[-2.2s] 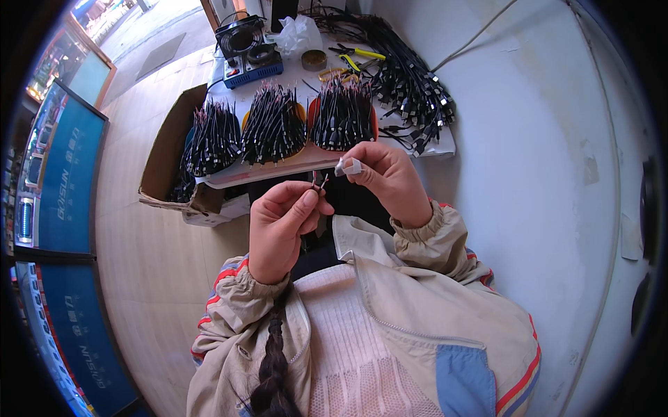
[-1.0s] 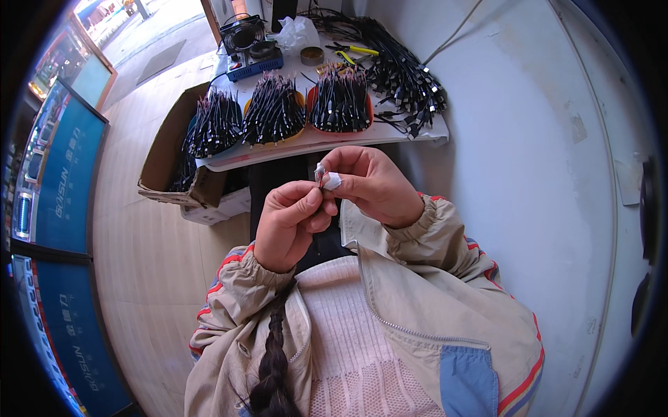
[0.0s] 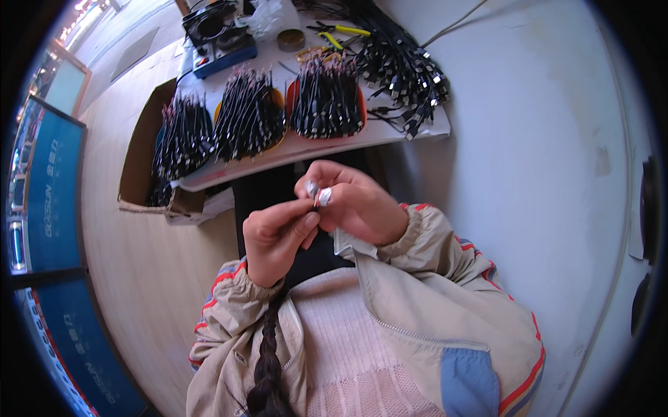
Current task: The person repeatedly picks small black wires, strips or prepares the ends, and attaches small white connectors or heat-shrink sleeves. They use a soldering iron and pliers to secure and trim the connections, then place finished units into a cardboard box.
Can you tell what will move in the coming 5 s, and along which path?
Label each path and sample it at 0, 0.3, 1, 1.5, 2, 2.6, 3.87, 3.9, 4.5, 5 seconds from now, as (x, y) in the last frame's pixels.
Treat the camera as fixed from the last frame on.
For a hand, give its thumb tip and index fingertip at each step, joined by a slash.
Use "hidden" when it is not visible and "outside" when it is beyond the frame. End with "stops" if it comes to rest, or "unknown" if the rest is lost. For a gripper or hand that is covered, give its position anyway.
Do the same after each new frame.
black cable bundle with stripped ends: (315, 207) (303, 179) (282, 145) (301, 160) (314, 171) (322, 183) (329, 190) (329, 189) (327, 190) (327, 176)
short black connector cable: hidden hidden (332, 99) (308, 160) (317, 171) (323, 181) hidden hidden hidden hidden
left hand: (312, 217)/(320, 203) (302, 183)/(312, 173) (280, 152)/(291, 137) (300, 170)/(302, 157) (309, 174)/(322, 178) (313, 180)/(327, 191) (321, 192)/(336, 188) (321, 193)/(335, 187) (322, 195)/(333, 184) (325, 182)/(335, 180)
right hand: (322, 194)/(311, 193) (360, 103)/(359, 102) (337, 83)/(344, 78) (324, 174)/(322, 160) (332, 170)/(327, 162) (338, 176)/(334, 168) (341, 178)/(328, 172) (340, 178)/(328, 172) (339, 178)/(331, 176) (375, 121)/(372, 118)

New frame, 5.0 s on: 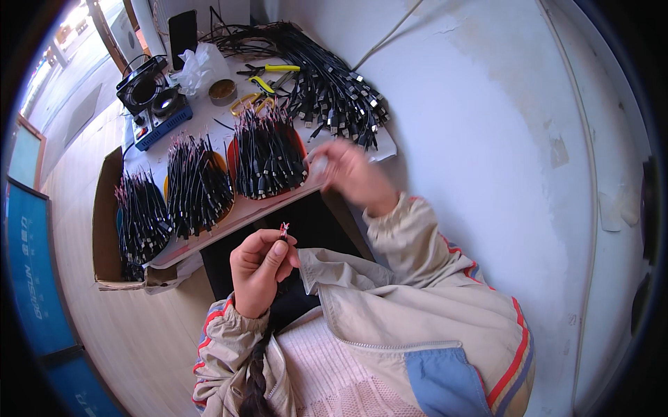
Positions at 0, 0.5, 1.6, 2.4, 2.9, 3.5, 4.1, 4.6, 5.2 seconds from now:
black cable bundle with stripped ends: (283, 237) (288, 232) (262, 263) (298, 264) (303, 260) (290, 260) (293, 280) (302, 274) (299, 280)
long black USB cable: hidden (378, 149) (282, 250) hidden hidden hidden hidden hidden hidden
left hand: (282, 244)/(291, 239) (287, 237)/(300, 236) (259, 267)/(275, 255) (293, 270)/(308, 262) (296, 265)/(308, 263) (293, 269)/(301, 265) (289, 282)/(299, 284) (292, 294)/(293, 277) (296, 289)/(296, 280)
right hand: (319, 166)/(315, 161) (377, 127)/(380, 135) (303, 231)/(293, 209) (311, 246)/(302, 242) (302, 246)/(288, 237) (290, 257)/(307, 248) (318, 272)/(305, 259) (320, 274)/(316, 265) (317, 276)/(316, 269)

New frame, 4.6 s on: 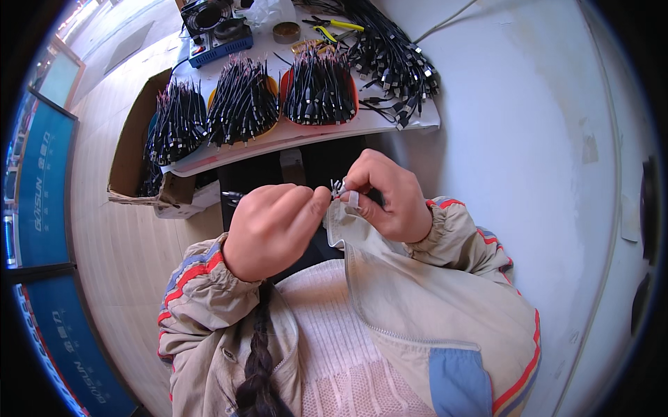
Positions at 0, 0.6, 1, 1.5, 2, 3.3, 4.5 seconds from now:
black cable bundle with stripped ends: (332, 194) (327, 200) (329, 218) (327, 202) (323, 207) (315, 218) (316, 219)
left hand: (315, 212)/(323, 192) (320, 210)/(323, 200) (321, 224)/(330, 221) (311, 218)/(317, 200) (317, 216)/(318, 209) (302, 220)/(311, 217) (311, 219)/(317, 214)
right hand: (348, 201)/(348, 188) (345, 201)/(349, 187) (357, 221)/(349, 207) (341, 202)/(334, 205) (338, 209)/(336, 198) (342, 205)/(341, 196) (336, 214)/(331, 204)

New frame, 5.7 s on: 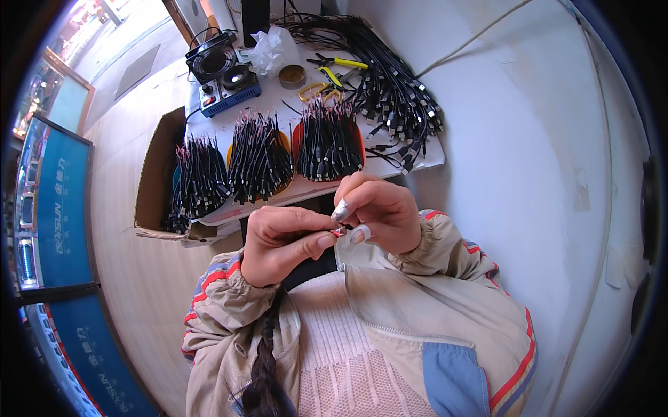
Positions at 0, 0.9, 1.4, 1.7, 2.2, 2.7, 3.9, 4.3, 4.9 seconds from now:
black cable bundle with stripped ends: (336, 232) (304, 51) (304, 62) (305, 63) (253, 65) (232, 67) (38, 166) (129, 160) hidden
left hand: (329, 241)/(336, 227) (293, 61)/(292, 62) (291, 80)/(290, 80) (294, 77)/(294, 76) (244, 78)/(243, 75) (223, 83)/(224, 80) unknown
right hand: (350, 232)/(348, 217) (322, 184)/(283, 227) (318, 150)/(288, 188) (318, 150)/(288, 192) (292, 179)/(272, 222) (266, 176)/(253, 207) (236, 251)/(221, 260) (306, 197)/(280, 212) (299, 208)/(284, 206)

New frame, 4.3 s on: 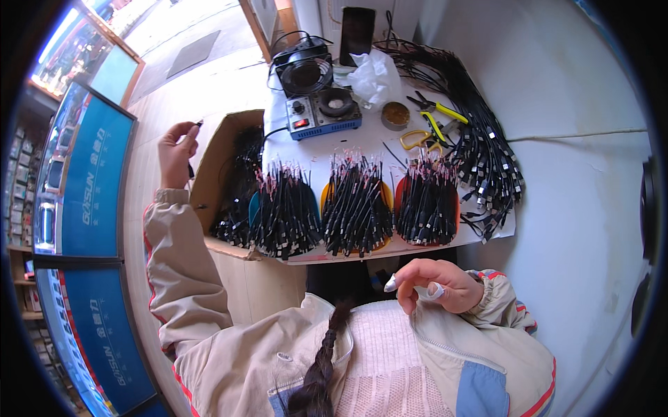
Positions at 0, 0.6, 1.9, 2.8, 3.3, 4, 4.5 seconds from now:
short black cables with stripped ends: hidden hidden (260, 194) (387, 296) (385, 269) (358, 271) (311, 257)
left hand: (194, 127)/(195, 125) (262, 165)/(256, 164) (266, 181)/(267, 189) (379, 303)/(378, 297) (378, 273)/(387, 272) (350, 273)/(358, 263) (306, 264)/(313, 251)
right hand: (432, 288)/(391, 285) (411, 285)/(392, 276) (376, 306)/(367, 311) (397, 271)/(401, 266) (407, 258)/(396, 247) (370, 239)/(360, 241) (348, 175)/(343, 177)

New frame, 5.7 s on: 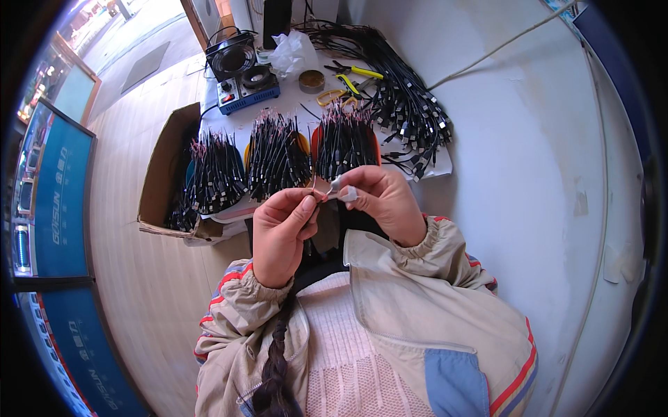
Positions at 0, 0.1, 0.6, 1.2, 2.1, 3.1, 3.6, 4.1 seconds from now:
short black cables with stripped ends: (316, 200) (321, 202) (324, 202) (328, 208) (330, 183) (334, 182) (342, 185) (348, 193)
left hand: (308, 201)/(316, 194) (313, 203)/(320, 196) (316, 206)/(323, 197) (320, 211)/(329, 203) (327, 188)/(332, 185) (328, 180)/(335, 169) (339, 190)/(342, 184) (340, 195)/(349, 193)
right hand: (346, 188)/(341, 181) (340, 192)/(333, 188) (343, 185)/(335, 186) (339, 192)/(331, 192) (358, 144)/(367, 146) (337, 193)/(337, 190) (355, 182)/(353, 178) (359, 185)/(351, 181)

